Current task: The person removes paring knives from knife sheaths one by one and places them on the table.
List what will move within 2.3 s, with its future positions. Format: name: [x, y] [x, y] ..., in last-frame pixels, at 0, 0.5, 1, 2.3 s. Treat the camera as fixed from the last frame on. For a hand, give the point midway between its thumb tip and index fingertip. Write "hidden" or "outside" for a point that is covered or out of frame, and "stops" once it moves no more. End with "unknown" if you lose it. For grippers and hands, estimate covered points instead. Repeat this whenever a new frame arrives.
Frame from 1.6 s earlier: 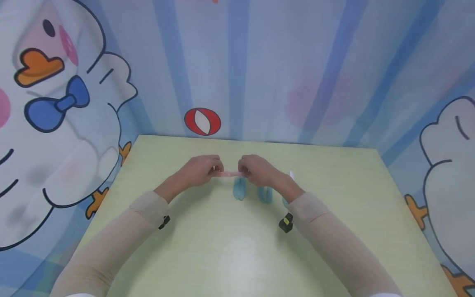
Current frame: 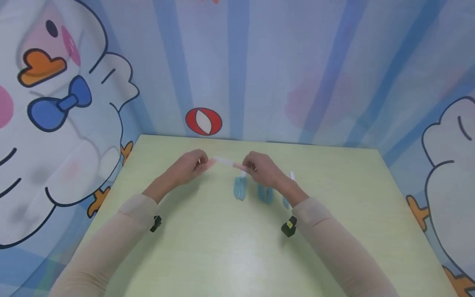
pink-handled paring knife: [233, 164] [228, 158] [224, 159] [219, 177]
pink knife sheath: [209, 164] [213, 163] [217, 168] [211, 183]
left hand: [209, 164] [213, 163] [216, 165] [210, 177]
right hand: [242, 167] [235, 165] [227, 168] [222, 182]

